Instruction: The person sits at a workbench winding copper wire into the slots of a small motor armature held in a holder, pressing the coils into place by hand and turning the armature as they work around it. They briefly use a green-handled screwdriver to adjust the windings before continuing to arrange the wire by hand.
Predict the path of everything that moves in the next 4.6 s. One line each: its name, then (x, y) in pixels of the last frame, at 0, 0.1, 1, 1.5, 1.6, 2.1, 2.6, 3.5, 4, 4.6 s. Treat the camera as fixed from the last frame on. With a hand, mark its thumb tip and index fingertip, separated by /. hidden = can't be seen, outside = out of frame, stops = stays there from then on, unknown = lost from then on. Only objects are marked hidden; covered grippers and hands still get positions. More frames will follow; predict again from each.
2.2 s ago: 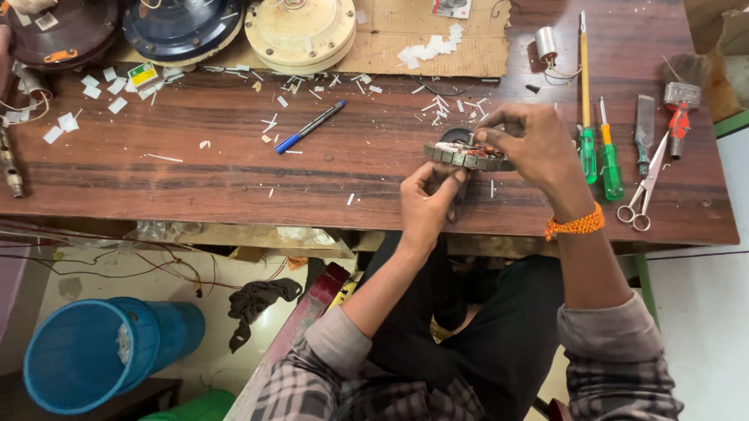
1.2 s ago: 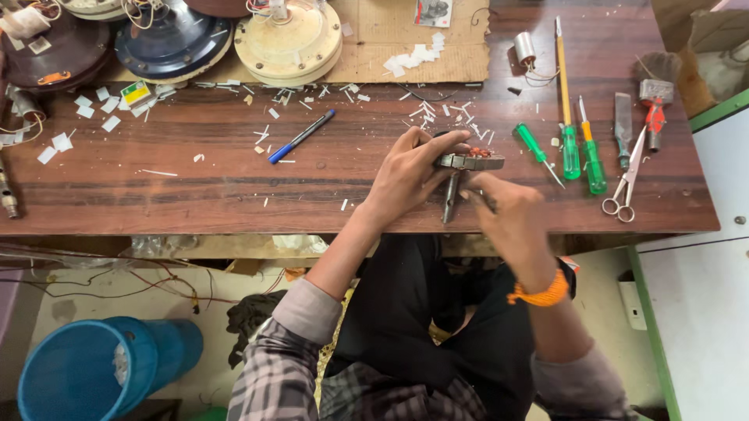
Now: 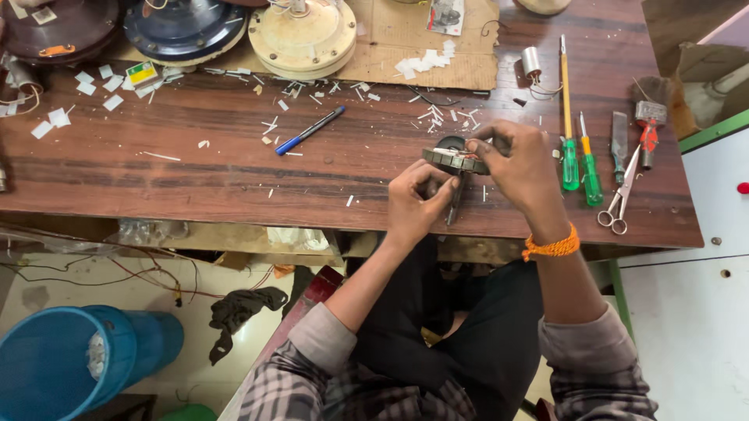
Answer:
motor armature with copper windings: (459, 160) (460, 160) (472, 167) (468, 167) (471, 168) (465, 164) (454, 160) (478, 168) (472, 167) (463, 164)
thin dark wire-winding tool: (499, 144) (500, 141) (546, 154) (517, 194) (511, 200) (493, 228) (498, 174) (553, 149) (488, 209) (517, 235)
left hand: (455, 181)/(447, 184) (460, 183)/(453, 185) (463, 181)/(480, 131) (465, 180)/(480, 153) (465, 181)/(482, 153) (446, 200)/(463, 189) (453, 190)/(449, 181) (470, 190)/(485, 149) (461, 179)/(473, 128) (446, 199)/(455, 190)
right hand: (471, 144)/(477, 140) (470, 142)/(471, 138) (512, 154)/(514, 152) (492, 186)/(488, 175) (491, 192)/(484, 179) (476, 218)/(476, 202) (474, 169)/(479, 160) (523, 147)/(524, 143) (472, 199)/(472, 189) (490, 226)/(492, 218)

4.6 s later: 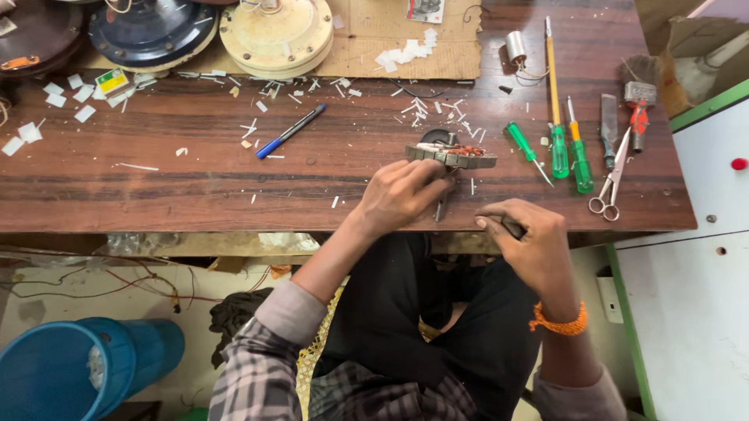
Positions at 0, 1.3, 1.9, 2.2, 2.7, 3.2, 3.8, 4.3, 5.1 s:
thin dark wire-winding tool: (509, 226) (519, 171) (473, 214) (516, 212) (485, 125) (536, 138) (474, 196) (500, 222) (494, 123)
left hand: (436, 192)/(445, 183) (449, 176)/(463, 129) (435, 187)/(455, 176) (440, 189)/(443, 179) (441, 172)/(436, 179) (457, 182)/(466, 144) (451, 173)/(469, 145) (433, 188)/(450, 177) (445, 170)/(444, 172)
right hand: (482, 217)/(484, 209) (488, 168)/(489, 164) (451, 205)/(454, 200) (488, 208)/(490, 199) (456, 129)/(465, 123) (503, 135)/(505, 133) (454, 185)/(458, 174) (475, 213)/(476, 206) (468, 122)/(474, 119)

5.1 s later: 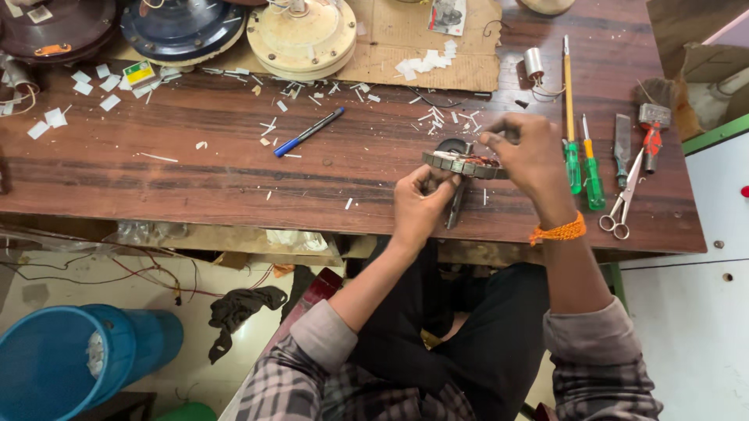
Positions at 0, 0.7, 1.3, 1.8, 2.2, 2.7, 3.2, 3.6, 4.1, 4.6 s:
thin dark wire-winding tool: (507, 136) (524, 192) (492, 233) (504, 183) (506, 131) (553, 154) (480, 208) (510, 233) (503, 140) (543, 149)
left hand: (455, 179)/(454, 181) (462, 185)/(472, 139) (447, 196)/(461, 188) (456, 191)/(453, 182) (459, 173)/(459, 170) (463, 188)/(485, 145) (440, 183)/(483, 175) (446, 195)/(453, 186) (459, 179)/(454, 185) (455, 174)/(450, 160)
right hand: (481, 134)/(487, 130) (494, 188)/(497, 183) (468, 222)/(471, 225) (476, 177)/(482, 169) (477, 131)/(482, 125) (520, 150)/(520, 148) (476, 198)/(468, 185) (485, 221)/(492, 219) (473, 134)/(480, 129) (511, 141)/(518, 135)

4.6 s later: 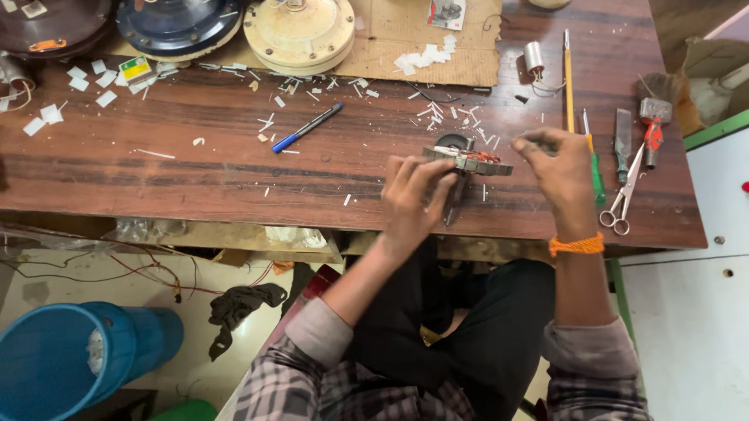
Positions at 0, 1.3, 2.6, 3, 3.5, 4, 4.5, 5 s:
thin dark wire-winding tool: (543, 145) (498, 233) (529, 125) (551, 155) (478, 224) (507, 220) (501, 135) (550, 141)
left hand: (455, 171)/(449, 156) (449, 198)/(469, 187) (460, 173)/(447, 172) (456, 179)/(473, 133) (445, 196)/(472, 186) (444, 203)/(455, 192) (456, 175)/(454, 173) (463, 177)/(483, 138)
right hand: (511, 137)/(518, 131) (474, 218)/(478, 213) (498, 119)/(506, 115) (517, 153)/(521, 147) (460, 209)/(465, 206) (487, 221)/(484, 210) (469, 133)/(469, 128) (518, 136)/(521, 135)

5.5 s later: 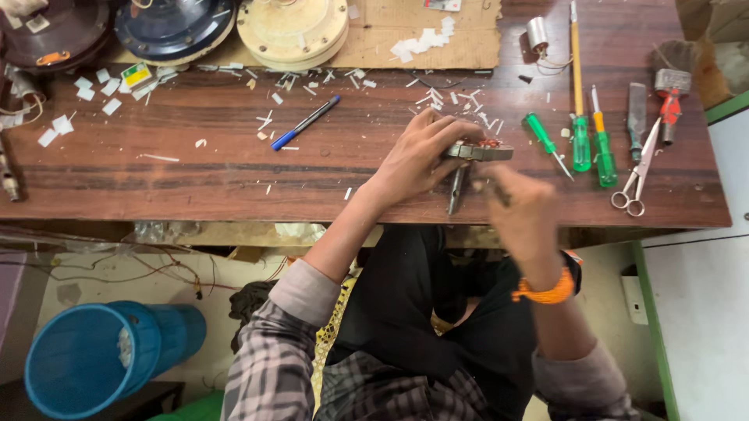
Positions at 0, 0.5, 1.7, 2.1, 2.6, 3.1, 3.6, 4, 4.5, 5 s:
motor armature with copper windings: (477, 151) (476, 149) (472, 146) (474, 152) (469, 152) (454, 146) (412, 130) (404, 124) (408, 135) (437, 151)
thin dark wire-winding tool: (497, 191) (497, 219) (523, 120) (533, 133) (473, 198) (481, 219) hidden hidden hidden hidden
left hand: (466, 163)/(479, 130) (455, 177)/(475, 172) (465, 159)/(464, 163) (458, 165)/(478, 122) (441, 170)/(472, 152) (437, 179)/(458, 162) (396, 142)/(401, 139) (397, 129)/(403, 124) (399, 148)/(419, 136) (432, 172)/(441, 172)
right hand: (479, 181)/(481, 168) (477, 207)/(477, 196) (489, 122)/(497, 116) (499, 136)/(500, 133) (461, 181)/(465, 179) (465, 199)/(468, 192) (421, 189)/(420, 169) (398, 185)/(398, 159) (400, 191)/(396, 164) (431, 218)/(430, 201)

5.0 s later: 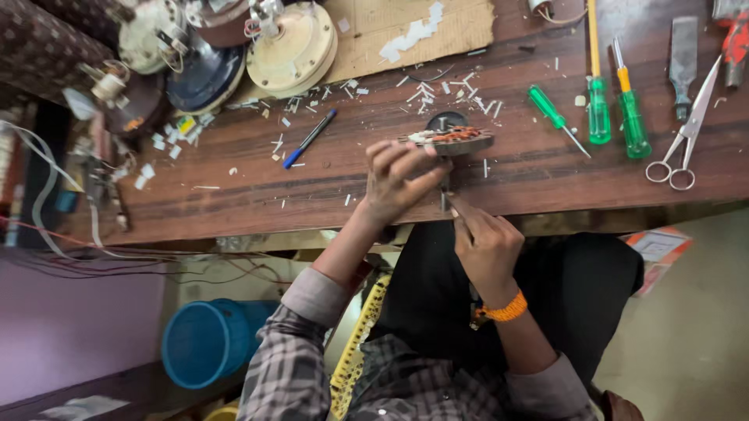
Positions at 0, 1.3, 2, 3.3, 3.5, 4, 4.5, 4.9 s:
motor armature with copper windings: (451, 141) (494, 130) (479, 138) (483, 130) (494, 129) stops
thin dark wire-winding tool: hidden (545, 84) (516, 167) (516, 100) (525, 84) (571, 99) (509, 176) (523, 194)
left hand: (451, 164)/(455, 163) (483, 142)/(484, 146) (479, 151)/(475, 98) (490, 152)/(486, 158) (490, 144)/(488, 145) (489, 152)/(486, 96) (478, 157)/(494, 123) (470, 163)/(484, 153)
right hand: (460, 210)/(455, 193) (500, 93)/(516, 83) (497, 156)/(493, 151) (482, 111)/(485, 103) (486, 97)/(494, 87) (529, 110)/(530, 102) (494, 168)/(500, 160) (501, 183)/(504, 177)

